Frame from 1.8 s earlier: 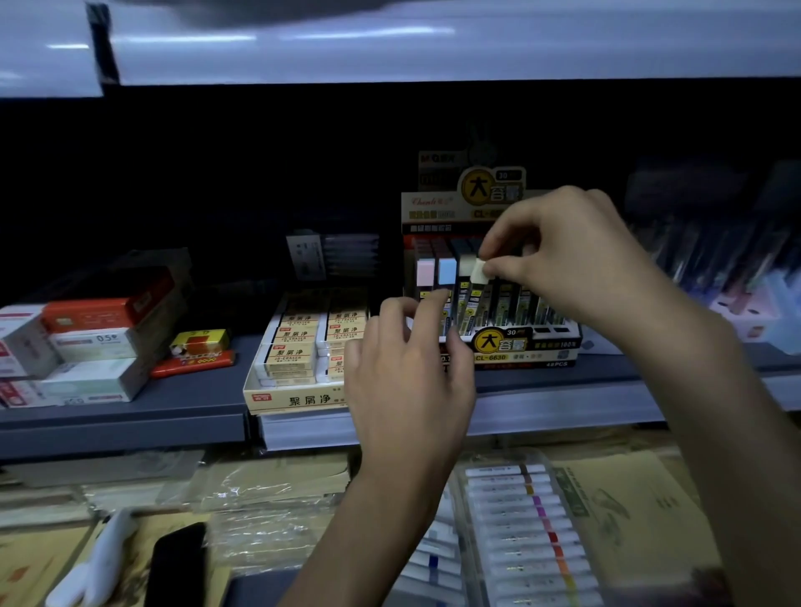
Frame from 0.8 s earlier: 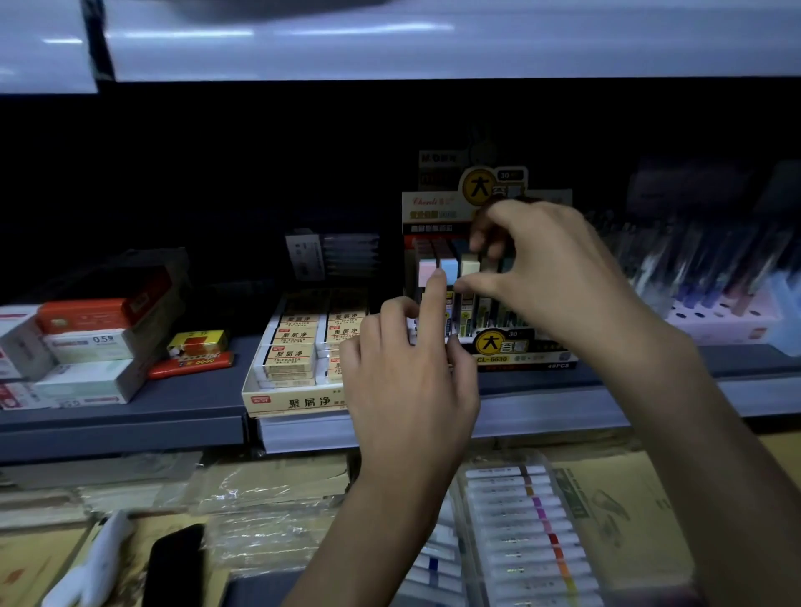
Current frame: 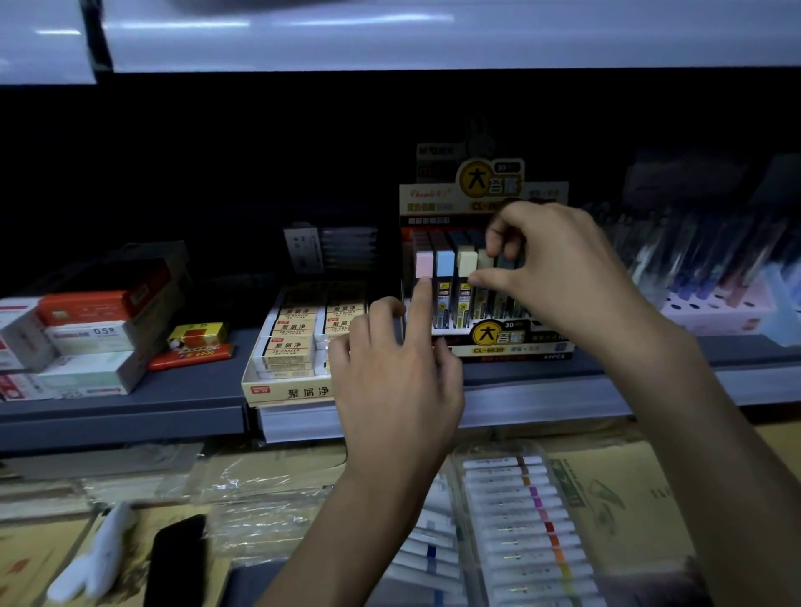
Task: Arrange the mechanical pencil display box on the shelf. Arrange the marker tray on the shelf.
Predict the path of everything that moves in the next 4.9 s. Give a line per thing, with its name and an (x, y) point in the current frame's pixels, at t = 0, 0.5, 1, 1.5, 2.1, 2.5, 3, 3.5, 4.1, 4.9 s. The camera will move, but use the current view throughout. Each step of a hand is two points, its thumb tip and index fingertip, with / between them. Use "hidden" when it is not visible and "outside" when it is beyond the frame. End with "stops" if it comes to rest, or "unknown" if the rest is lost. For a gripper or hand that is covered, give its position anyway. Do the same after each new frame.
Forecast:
white marker with light blue band: hidden hidden hidden hidden hidden hidden hidden (405, 533) (405, 533) (399, 495)
left hand: (436, 342)/(413, 287) (419, 360)/(409, 303) (464, 346)/(456, 304) (478, 358)/(456, 312) (468, 354)/(452, 315) (458, 359)/(452, 319) (454, 374)/(462, 343) (443, 473)/(459, 430) (348, 579)/(357, 540) (352, 517)/(354, 519)
right hand: (465, 278)/(494, 255) (482, 290)/(487, 266) (474, 266)/(469, 252) (485, 296)/(471, 302) (481, 308)/(470, 314) (488, 301)/(476, 309) (479, 328)/(475, 311) (493, 450)/(486, 416) (464, 541)/(460, 542) (429, 496)/(426, 490)

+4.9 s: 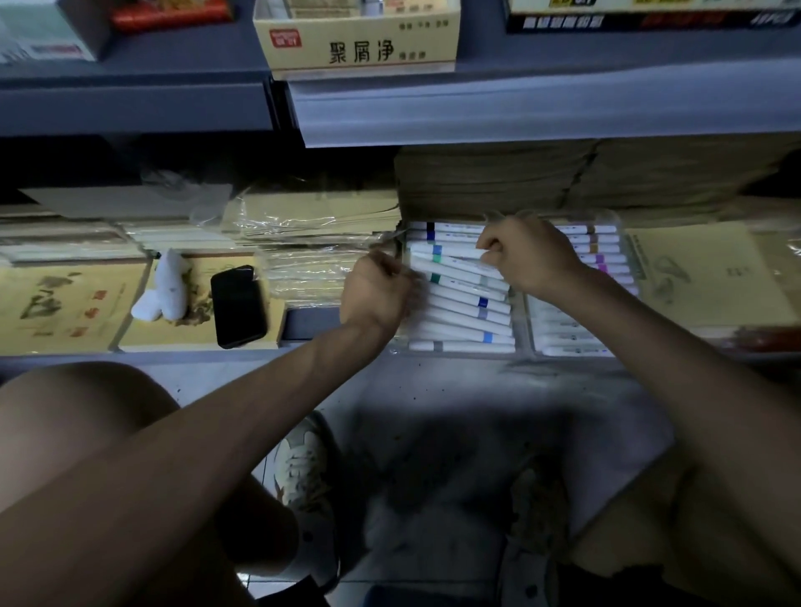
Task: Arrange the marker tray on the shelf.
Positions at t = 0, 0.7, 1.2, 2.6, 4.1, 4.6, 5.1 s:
left hand: (403, 268)/(404, 270) (401, 271)/(400, 269) (403, 269)/(403, 268) (414, 253)/(398, 273) unknown
right hand: (484, 255)/(480, 251) (464, 270)/(475, 248) (474, 264)/(472, 262) (469, 250)/(482, 238) (476, 263)/(464, 261) (488, 267)/(490, 267) (486, 262)/(477, 261)

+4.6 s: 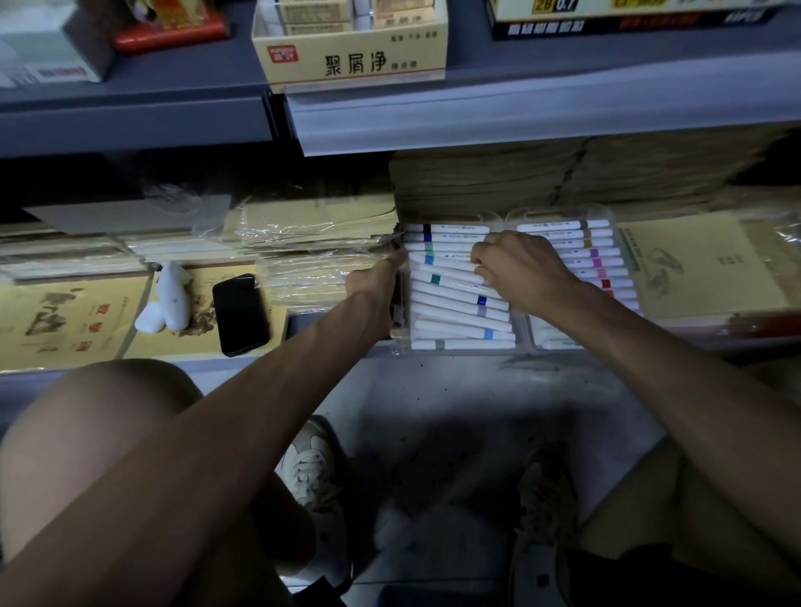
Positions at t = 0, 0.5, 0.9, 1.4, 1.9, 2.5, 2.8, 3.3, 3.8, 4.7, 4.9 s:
plain white marker: (454, 273) (454, 273) (451, 269) (467, 254) (468, 248) (471, 260) (471, 260) (466, 268) (466, 266) (448, 244) (440, 264)
left hand: (410, 255)/(390, 276) (414, 256)/(399, 275) (403, 249)/(401, 274) (412, 248)/(400, 274) (427, 276)/(410, 277) (404, 257)/(398, 273) (403, 255)/(401, 273) (411, 254)/(402, 274) (416, 258)/(402, 273) (403, 277)/(406, 277) (406, 275)/(413, 268)
right hand: (485, 265)/(487, 265) (483, 261)/(474, 260) (478, 274)/(479, 276) (494, 278)/(504, 262) (485, 271)/(489, 261) (485, 265)/(484, 260) (483, 268)/(482, 264) (474, 273)/(470, 269) (480, 268)/(473, 264) (468, 251)/(472, 250) (463, 275)/(465, 265)

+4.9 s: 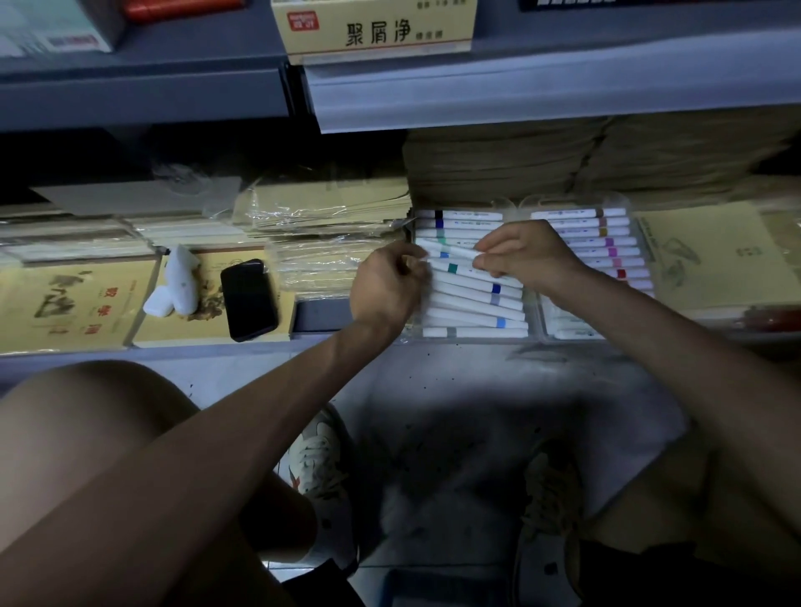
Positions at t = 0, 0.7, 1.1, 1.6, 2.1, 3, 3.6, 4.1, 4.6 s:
plain white marker: (453, 250) (473, 256) (464, 253) (473, 236) (477, 243) (472, 266) (470, 274) stops
left hand: (417, 261)/(425, 255) (423, 264)/(428, 259) (417, 256)/(407, 270) (430, 255)/(421, 268) (429, 256)/(416, 267) (436, 274)/(433, 269) (412, 267)/(410, 273) (435, 265)/(415, 279) (430, 267)/(415, 278)
right hand: (476, 262)/(478, 252) (487, 273)/(502, 277) (478, 263)/(484, 263) (478, 266)/(486, 260) (481, 262)/(493, 263) (487, 268)/(484, 263) stops

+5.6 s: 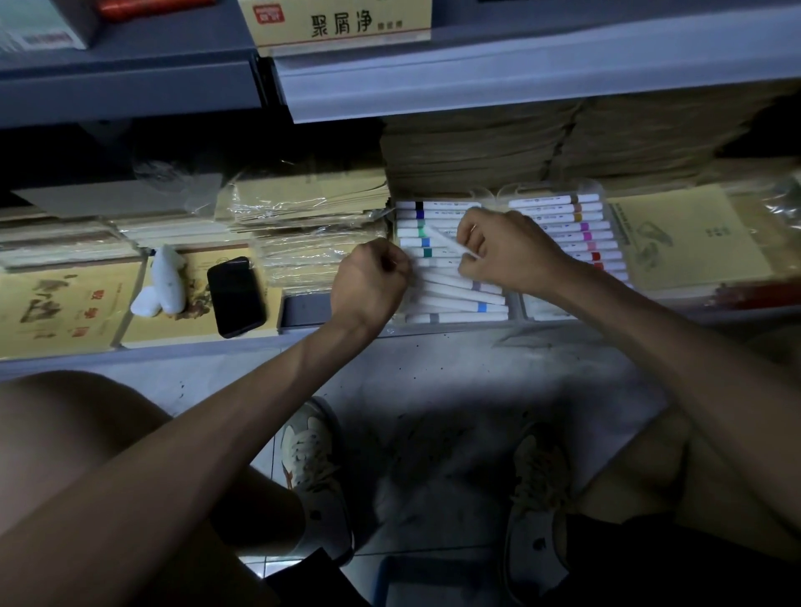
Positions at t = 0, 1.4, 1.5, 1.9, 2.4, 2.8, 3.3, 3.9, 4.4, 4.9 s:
plain white marker: (453, 243) (505, 189) (521, 188) (520, 221) (508, 238) (499, 242) (498, 234) (466, 254) (488, 201) (488, 199)
white marker with dark blue band: (448, 277) (460, 217) (459, 223) (445, 261) (447, 269) (446, 272) (446, 263) (442, 271) stops
white marker with lavender band: (456, 283) (456, 283) (456, 283) (456, 283) (456, 283) (456, 283) (456, 283) (450, 280) (460, 240) (458, 242)
left hand: (396, 262)/(405, 265) (429, 251)/(439, 254) (422, 251)/(432, 256) (397, 248)/(392, 263) (415, 274)/(401, 286) (420, 275)/(400, 281) (421, 271)/(405, 282) (373, 266)/(379, 273) (431, 265)/(443, 268) (439, 270)/(436, 276)
right hand: (463, 264)/(463, 246) (463, 211)/(477, 216) (476, 209)/(481, 213) (486, 251)/(489, 259) (481, 265)/(494, 270) (478, 270)/(498, 268) (476, 261)/(498, 265) (461, 285)/(467, 284) (467, 236)/(465, 242) (465, 231)/(457, 234)

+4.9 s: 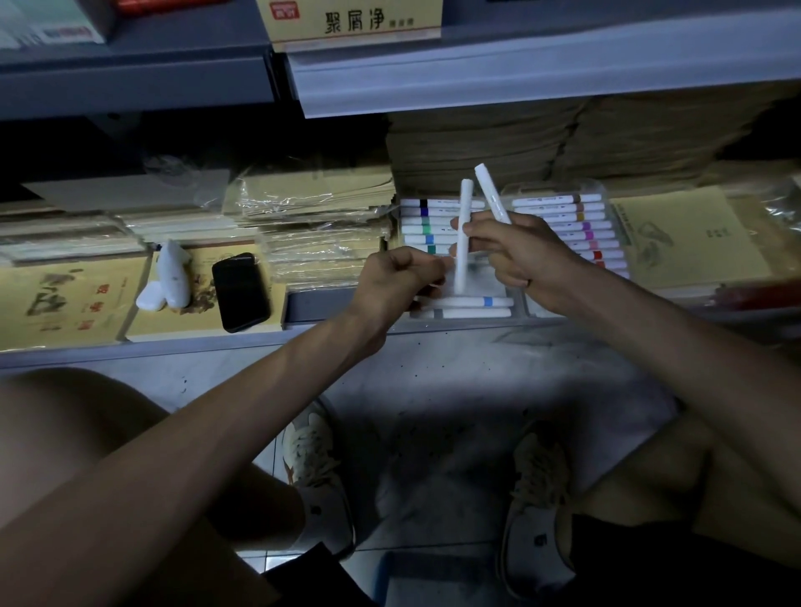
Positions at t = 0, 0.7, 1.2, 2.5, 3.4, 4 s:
plain white marker: (492, 196) (468, 251) (456, 256) (467, 254) stops
white marker with lavender band: (463, 237) (454, 273) (444, 278) stops
left hand: (443, 266)/(439, 272) (424, 261)/(423, 271) (421, 275)/(405, 285) stops
right hand: (470, 227)/(461, 230) (463, 286)/(467, 273) (461, 284)/(466, 272) (468, 278)/(471, 273) (465, 284)/(471, 276) (466, 287)/(471, 278)

